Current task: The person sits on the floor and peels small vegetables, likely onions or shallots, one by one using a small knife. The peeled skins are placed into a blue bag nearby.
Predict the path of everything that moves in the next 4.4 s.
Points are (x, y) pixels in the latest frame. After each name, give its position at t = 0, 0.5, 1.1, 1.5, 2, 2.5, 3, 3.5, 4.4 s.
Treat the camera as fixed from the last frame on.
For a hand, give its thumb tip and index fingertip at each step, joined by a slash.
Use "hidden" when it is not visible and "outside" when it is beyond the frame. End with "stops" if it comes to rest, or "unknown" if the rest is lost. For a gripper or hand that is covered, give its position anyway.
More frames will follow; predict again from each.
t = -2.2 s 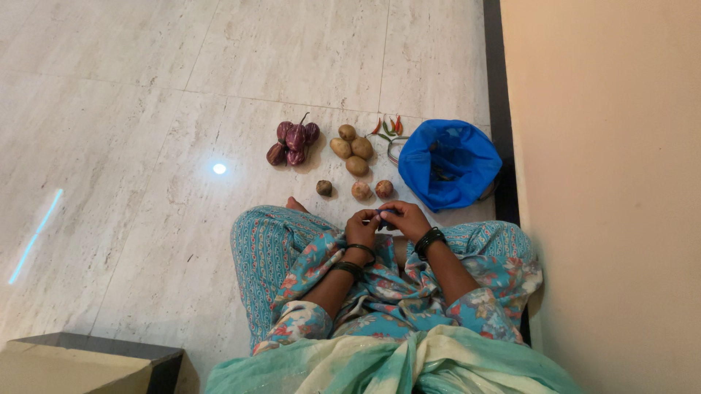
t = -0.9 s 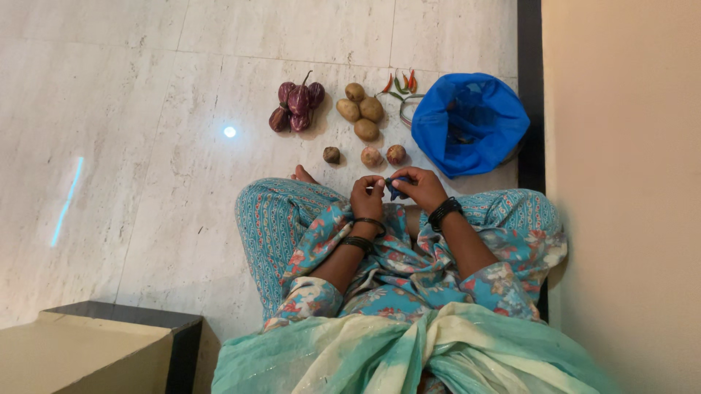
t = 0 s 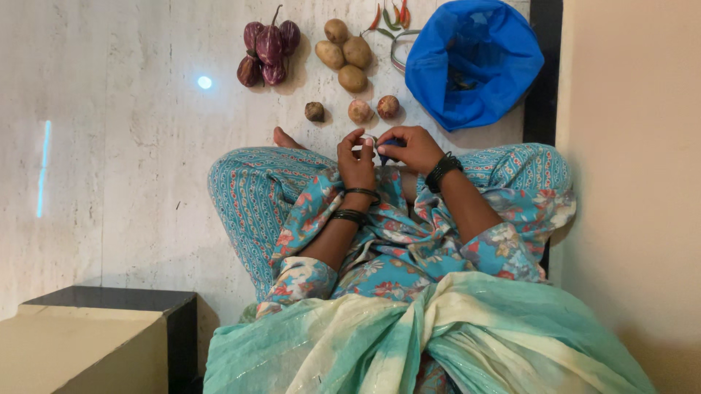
small dark blue cloth: (388, 150) (422, 21) hidden hidden hidden (394, 153) (401, 126) (381, 143) (408, 129)
small green chili: (370, 144) (370, 84) (369, 2) stops
orange-green chili: hidden hidden hidden hidden hidden (382, 155) (382, 149) (371, 145) (376, 144)
left hand: (369, 141)/(362, 134) (368, 142)/(360, 133) (371, 149)/(364, 139) (371, 152)/(366, 143) (369, 142)/(367, 136) (376, 143)/(381, 144) (372, 140)/(378, 139) (377, 145)/(375, 139) (382, 147)/(382, 142)
right hand: (381, 147)/(380, 142) (415, 18)/(419, 11) (465, 91)/(466, 85) (454, 94)/(456, 89) (427, 92)/(429, 81) (384, 154)/(385, 144) (396, 135)/(399, 113) (386, 144)/(374, 134) (403, 129)/(403, 117)

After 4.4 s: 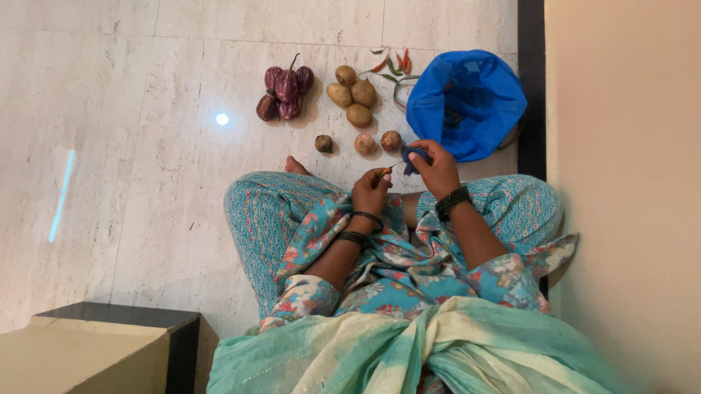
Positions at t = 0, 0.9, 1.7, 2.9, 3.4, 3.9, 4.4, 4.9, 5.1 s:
small dark blue cloth: (413, 159) (413, 151) (394, 169) (397, 178) (393, 179) (401, 175) stops
right hand: (408, 158)/(408, 148) (417, 146)/(412, 142) (393, 171)/(389, 162) (395, 178)/(389, 171) (394, 174)/(389, 169) (398, 178)/(392, 167) (393, 180)/(389, 171) (395, 178)/(390, 169) (398, 177)/(394, 168)

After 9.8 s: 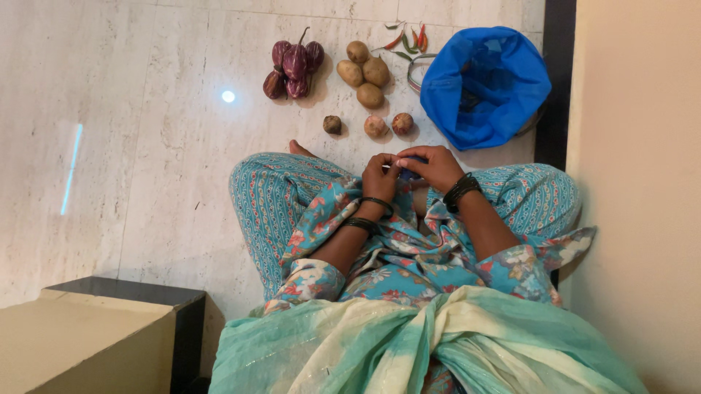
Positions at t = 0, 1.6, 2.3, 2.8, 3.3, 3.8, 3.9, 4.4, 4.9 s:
small dark blue cloth: (411, 170) (413, 162) (413, 137) hidden hidden hidden hidden (420, 170) (418, 151)
orange-green chili: (393, 164) (399, 151) (400, 139) (417, 39) stops
slender green chili: hidden hidden hidden hidden hidden (480, 81) (469, 79) (396, 159) (402, 157)
left hand: (400, 161)/(395, 161) (386, 151)/(383, 155) (385, 149)/(378, 144) (383, 146)/(380, 143) (384, 149)/(384, 146) (387, 149)/(386, 147) (388, 149)/(388, 147) (391, 151)/(394, 156) (403, 160)/(403, 156)
right hand: (403, 164)/(400, 158) (404, 164)/(403, 156) (404, 138)/(404, 132) unknown

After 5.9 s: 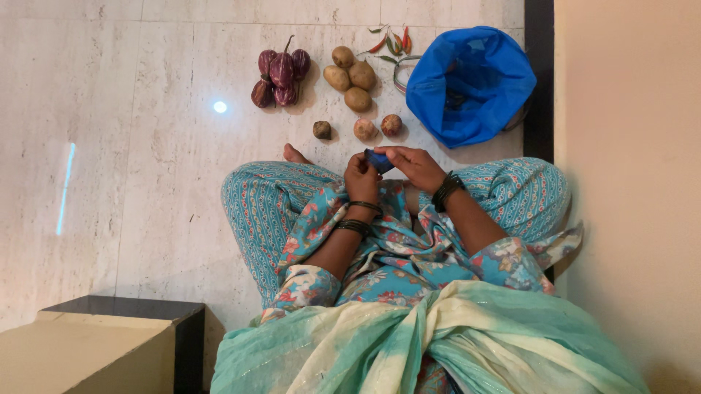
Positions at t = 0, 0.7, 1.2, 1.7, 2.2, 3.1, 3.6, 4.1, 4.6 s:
small dark blue cloth: (379, 161) (392, 163) (396, 164) (392, 164) (392, 168) (395, 161) (396, 170) (402, 158) (403, 160)
slender green chili: (370, 162) (382, 160) (380, 157) (381, 158) (382, 161) (385, 153) (402, 171) (387, 155) (389, 161)
left hand: (374, 162)/(373, 156) (383, 159)/(381, 157) (373, 157)/(368, 157) (380, 161)/(377, 158) (382, 162)/(378, 161) (383, 158)/(382, 155) (388, 163)/(387, 158) (378, 155)/(377, 154) (386, 161)/(388, 167)
right hand: (389, 157)/(379, 151) (393, 157)/(391, 156) (396, 163)/(393, 159) (393, 161)/(391, 157) (392, 163)/(390, 160) (395, 159)/(394, 154) (393, 154)/(389, 150) (396, 165)/(393, 157) (394, 166)/(391, 157)

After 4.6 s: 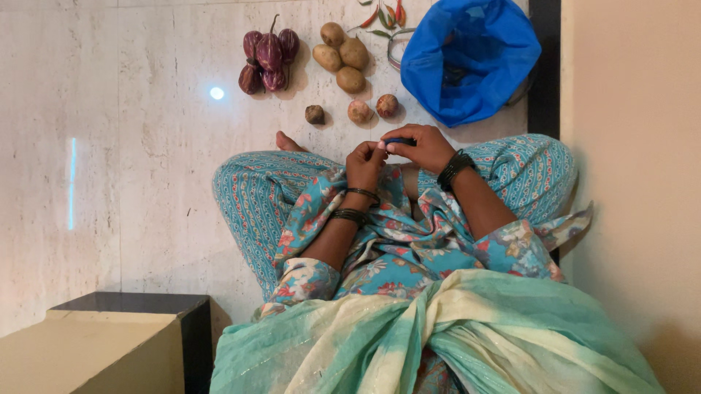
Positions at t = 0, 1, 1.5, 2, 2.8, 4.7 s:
right hand: (389, 149)/(386, 139) (394, 146)/(393, 138) (391, 146)/(388, 141) (396, 146)/(395, 140) (392, 149)/(395, 144) (455, 32)/(455, 32)

